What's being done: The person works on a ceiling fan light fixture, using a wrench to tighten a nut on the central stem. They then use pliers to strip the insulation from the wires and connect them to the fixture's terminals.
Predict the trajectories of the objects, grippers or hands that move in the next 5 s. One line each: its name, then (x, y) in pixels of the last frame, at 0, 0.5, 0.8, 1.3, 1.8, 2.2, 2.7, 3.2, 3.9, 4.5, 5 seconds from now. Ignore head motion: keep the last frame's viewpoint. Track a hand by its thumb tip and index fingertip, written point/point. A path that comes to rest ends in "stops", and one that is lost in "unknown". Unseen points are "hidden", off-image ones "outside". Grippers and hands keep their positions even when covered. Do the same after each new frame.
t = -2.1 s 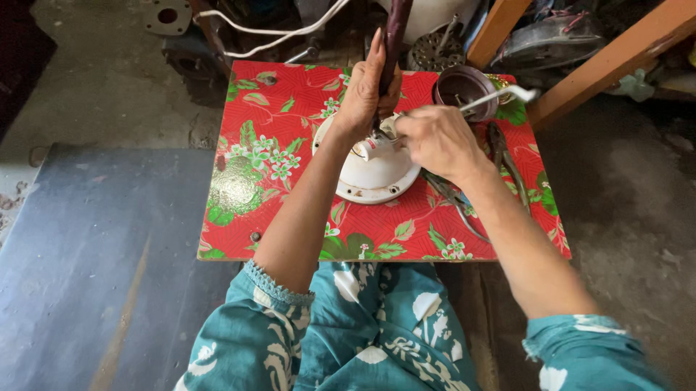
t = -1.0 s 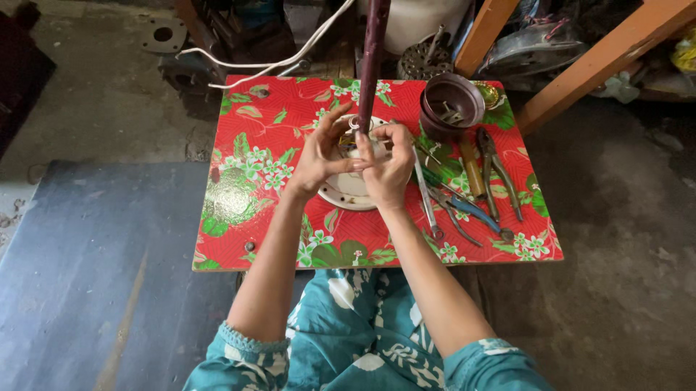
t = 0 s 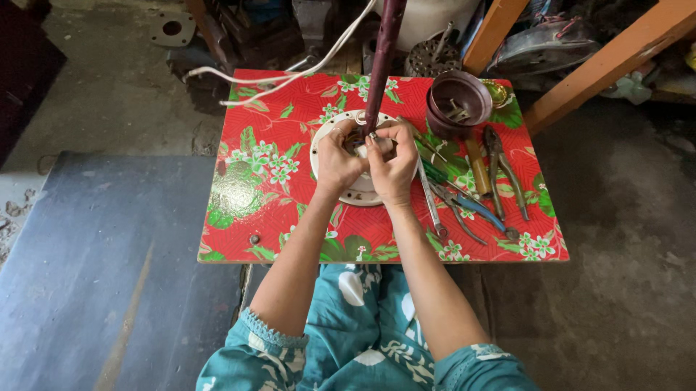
left hand: (383, 145)/(365, 134) (381, 147)/(363, 126) (380, 144)/(361, 130) (371, 143)/(359, 126) (375, 143)/(360, 126) (383, 146)/(361, 129) (379, 145)/(360, 127) (384, 150)/(360, 130) (380, 146)/(360, 128) (381, 147)/(360, 130) (369, 142)/(360, 126)

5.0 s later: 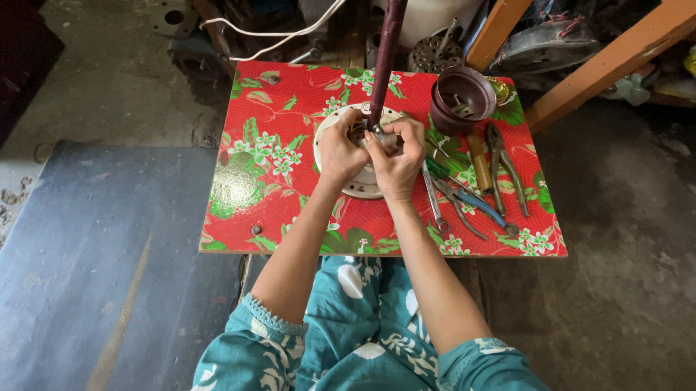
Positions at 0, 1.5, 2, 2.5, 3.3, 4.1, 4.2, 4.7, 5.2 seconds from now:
left hand: (373, 135)/(365, 118) (383, 139)/(366, 121) stops

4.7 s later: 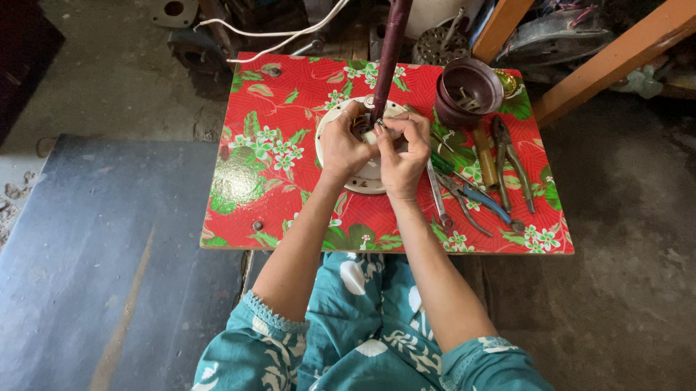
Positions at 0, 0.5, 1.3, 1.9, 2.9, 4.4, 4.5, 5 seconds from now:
left hand: (390, 134)/(369, 118) (389, 134)/(368, 117) (387, 134)/(369, 116) (389, 135)/(368, 117) (387, 135)/(369, 118) (388, 138)/(367, 117) (376, 128)/(367, 111) (381, 133)/(367, 115)

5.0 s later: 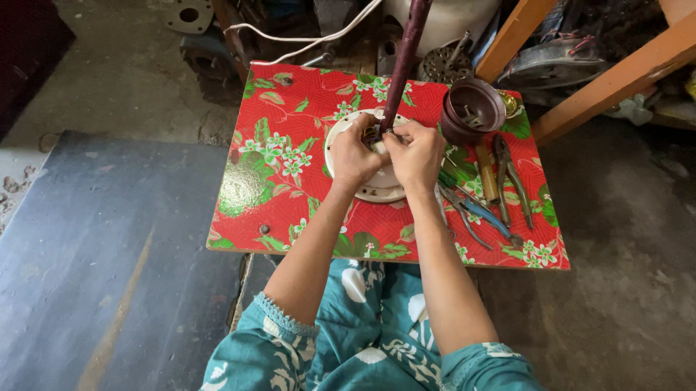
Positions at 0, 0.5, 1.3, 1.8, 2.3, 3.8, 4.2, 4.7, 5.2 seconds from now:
steel bolt: hidden hidden hidden hidden hidden (376, 129) (373, 129) (370, 126) (356, 150)
small metal nut: (389, 131) (389, 132) (393, 137) (423, 143) hidden hidden hidden hidden hidden
left hand: (391, 143)/(378, 126) (387, 138)/(377, 127) (397, 148)/(381, 128) (402, 150)/(381, 129) (371, 144)/(378, 122) (374, 115)/(377, 123) (370, 115)/(370, 125) (364, 118)/(366, 122) (350, 138)/(355, 142)
right hand: (385, 131)/(394, 127) (383, 133)/(392, 134) (397, 139)/(401, 139) (428, 128)/(419, 128) (401, 134)/(401, 134) (397, 130)/(410, 140) (398, 131)/(410, 138) (402, 131)/(412, 138) (410, 143)/(410, 136)

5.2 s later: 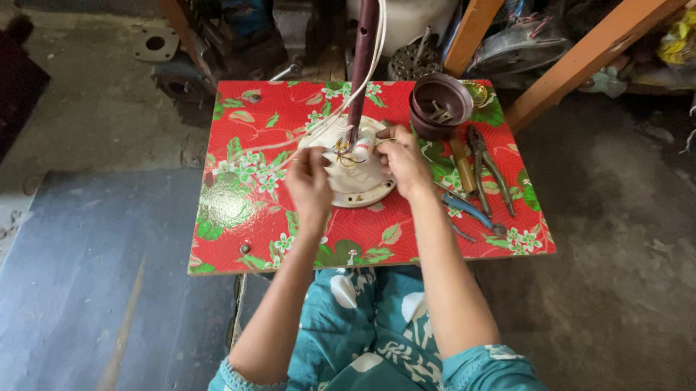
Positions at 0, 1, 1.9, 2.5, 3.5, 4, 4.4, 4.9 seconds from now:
steel bolt: (325, 159) (345, 153) (358, 150) (367, 154) (365, 155) (365, 152) (362, 161) (373, 162)
left hand: (317, 147)/(323, 151) (331, 157)/(337, 151) (348, 154)/(351, 150) (355, 160)/(360, 153) (354, 165)/(359, 155) (354, 162)/(361, 152) (356, 163)/(361, 158) (359, 167)/(367, 167)
right hand: (379, 145)/(378, 139) (395, 143)/(387, 130) (380, 143)/(383, 135) (382, 141)/(378, 134) (379, 143)/(373, 143) (377, 143)/(372, 142) (369, 153)/(368, 151) (368, 171)/(371, 166)

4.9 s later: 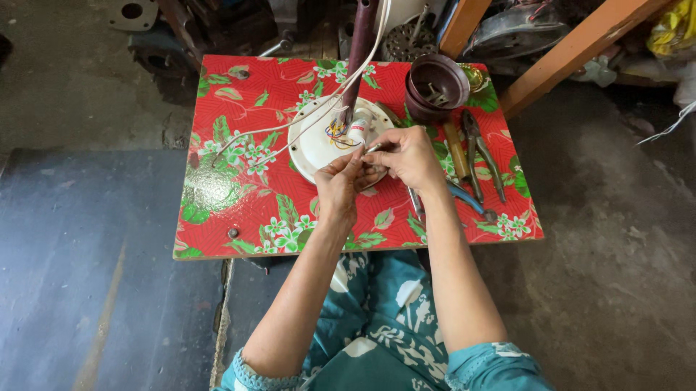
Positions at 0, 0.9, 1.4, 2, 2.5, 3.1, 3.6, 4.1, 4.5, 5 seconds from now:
small metal nut: (385, 147) (381, 144) (376, 149) stops
right hand: (367, 159)/(370, 154) (380, 149)/(374, 130) (388, 154)/(374, 122) (379, 152)/(380, 113) (370, 144)/(380, 150) (372, 158)/(382, 148) (373, 142)/(386, 157) (379, 140)/(396, 158) (383, 142)/(396, 159) (371, 149)/(385, 145)

